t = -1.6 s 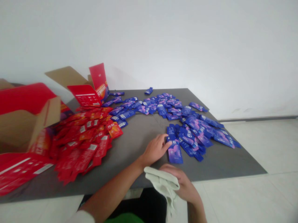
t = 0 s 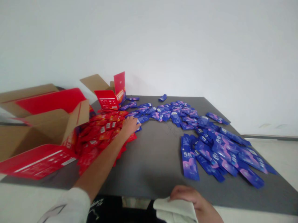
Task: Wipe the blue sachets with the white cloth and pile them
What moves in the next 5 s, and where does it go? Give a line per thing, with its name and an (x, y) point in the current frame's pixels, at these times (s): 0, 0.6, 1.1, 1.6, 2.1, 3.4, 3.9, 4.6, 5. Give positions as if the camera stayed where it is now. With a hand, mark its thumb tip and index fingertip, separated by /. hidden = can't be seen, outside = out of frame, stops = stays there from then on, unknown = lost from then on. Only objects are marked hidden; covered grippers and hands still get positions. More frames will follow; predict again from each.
white cloth: (176, 211) (175, 208) (180, 215) (180, 210) (154, 169) (154, 149) (154, 152) stops
blue sachet: (143, 119) (144, 120) (155, 147) (150, 168) (142, 169) stops
left hand: (140, 124)/(137, 121) (146, 120)/(143, 118) (154, 137)/(150, 144) (149, 164)/(150, 154) (147, 203)/(149, 192) (145, 196)/(149, 189) stops
right hand: (176, 210)/(169, 210) (177, 213)/(170, 206) (178, 209)/(170, 210) (179, 208)/(173, 207) (159, 172)/(154, 162) (162, 154)/(155, 145) (162, 159)/(153, 149) (160, 159)/(151, 147) (161, 158)/(153, 149)

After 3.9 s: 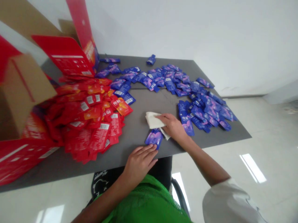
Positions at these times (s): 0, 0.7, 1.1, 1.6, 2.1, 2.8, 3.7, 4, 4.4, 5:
white cloth: (156, 121) (155, 121) (154, 123) (150, 135) (144, 147) (180, 131) (185, 149) (182, 146) (150, 142) (154, 131)
blue sachet: (154, 138) (153, 139) (154, 138) (156, 135) (157, 133) (159, 137) (169, 129) (161, 134) (160, 128) (156, 136)
left hand: (157, 158)/(159, 152) (156, 158)/(158, 153) (156, 157)/(159, 152) (156, 158)/(157, 154) (154, 157)/(153, 157) (155, 137)/(155, 133) (163, 128)/(167, 128) (153, 151)/(157, 145) (158, 159)/(159, 153) (158, 158)/(159, 152)
right hand: (164, 126)/(155, 119) (165, 127)/(154, 118) (163, 126)/(154, 119) (159, 136)/(149, 129) (158, 142)/(146, 135) (183, 136)/(182, 126) (185, 148)/(182, 143) (185, 146)/(182, 139) (160, 139)/(150, 134) (165, 131)/(155, 123)

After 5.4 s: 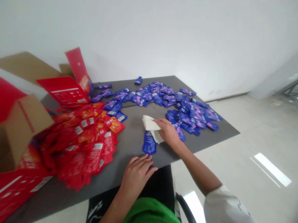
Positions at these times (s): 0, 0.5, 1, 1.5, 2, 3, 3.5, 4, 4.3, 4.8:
white cloth: (152, 126) (172, 150) (174, 156) (177, 163) stops
blue sachet: (149, 143) (153, 137) (149, 141) (189, 109) (186, 113) stops
left hand: (154, 164)/(154, 160) (156, 143)/(149, 137) (152, 133)/(149, 138) (186, 101)/(185, 108) (184, 111)/(180, 116) (127, 117)/(124, 116) (128, 115)/(124, 112) (134, 115)/(130, 112) (134, 119)/(131, 116) (129, 118)/(126, 114)
right hand: (159, 128)/(151, 122) (175, 149)/(171, 142) (175, 154)/(171, 153) (177, 160)/(173, 162) (178, 159)/(173, 162) (177, 166)/(175, 166) stops

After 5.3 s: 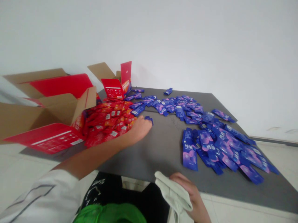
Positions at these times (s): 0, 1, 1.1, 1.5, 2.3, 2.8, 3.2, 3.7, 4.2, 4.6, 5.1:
white cloth: (174, 196) (154, 156) (140, 165) (151, 143) (143, 163) (139, 167) (145, 153) (151, 138) (149, 143) (137, 167) (162, 147)
blue sachet: (149, 121) (145, 160) (149, 150) (145, 158) (149, 149) (149, 151) (147, 154) (146, 155) (146, 156) (149, 151) (147, 153)
left hand: (150, 127)/(149, 127) (141, 184)/(148, 181) (140, 182)/(147, 181) (141, 181)/(146, 181) (140, 180)/(145, 183) (139, 179)/(144, 184) (139, 177)/(142, 183) (140, 179)/(144, 181) (140, 178)/(144, 182) (139, 177)/(144, 182) (144, 166)/(147, 159)
right hand: (172, 191)/(168, 191) (160, 160)/(154, 152) (150, 164)/(143, 157) (159, 148)/(151, 139) (151, 164)/(142, 155) (150, 165)/(141, 157) (154, 156)/(146, 145) (159, 143)/(152, 134) (157, 148)/(150, 139) (148, 166)/(140, 156) (168, 151)/(163, 141)

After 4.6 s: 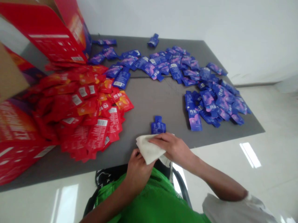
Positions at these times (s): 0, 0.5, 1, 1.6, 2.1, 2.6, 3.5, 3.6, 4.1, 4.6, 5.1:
white cloth: (150, 149) (178, 124) (185, 152) (192, 164) (193, 167) (194, 168) (183, 162) (183, 161) (186, 163) (193, 169) (180, 139)
blue sachet: (158, 129) (159, 134) (156, 134) (168, 120) (194, 121) (195, 121) stops
blue sachet: (122, 79) (122, 79) (122, 79) (122, 79) (122, 79) (122, 79) (125, 76) (127, 76) (140, 83) (155, 128) (154, 134)
left hand: (155, 156)/(160, 158) (160, 147)/(159, 139) (157, 129)/(153, 118) (179, 114)/(169, 122) (198, 118)/(199, 118) (189, 128)/(196, 126) (133, 79)/(127, 74) (134, 79)/(129, 74) (141, 78)/(138, 78) (153, 126)/(152, 123) (159, 162)/(160, 151)
right hand: (161, 144)/(150, 138) (184, 126)/(178, 116) (186, 149)/(179, 145) (195, 163)/(185, 160) (196, 165)/(183, 159) (196, 165)/(184, 160) (187, 168)/(176, 162) (188, 169)/(177, 163) (188, 166)/(177, 162) (192, 166)/(181, 164) (183, 138)/(178, 133)

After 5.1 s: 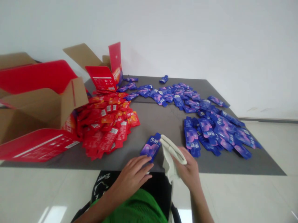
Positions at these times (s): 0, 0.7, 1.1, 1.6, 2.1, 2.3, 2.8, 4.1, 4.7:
white cloth: (171, 155) (151, 143) (156, 135) (156, 136) (154, 134) (142, 158) (144, 155) (141, 158) (171, 146)
blue sachet: (151, 148) (144, 152) (145, 148) (141, 147) (139, 147) (145, 140) (147, 138) stops
left hand: (150, 175)/(153, 166) (148, 172)/(151, 166) (148, 171)/(151, 166) (148, 171)/(152, 167) (148, 170)/(151, 168) (148, 170)/(148, 171) (148, 170)/(149, 171) (147, 170)/(148, 172) (149, 155)/(151, 149)
right hand: (173, 155)/(170, 149) (159, 146)/(150, 136) (164, 138)/(156, 129) (164, 140)/(155, 131) (161, 137)/(155, 126) (152, 158)/(142, 152) (154, 156)/(145, 146) (151, 159)/(141, 150) (176, 151)/(172, 141)

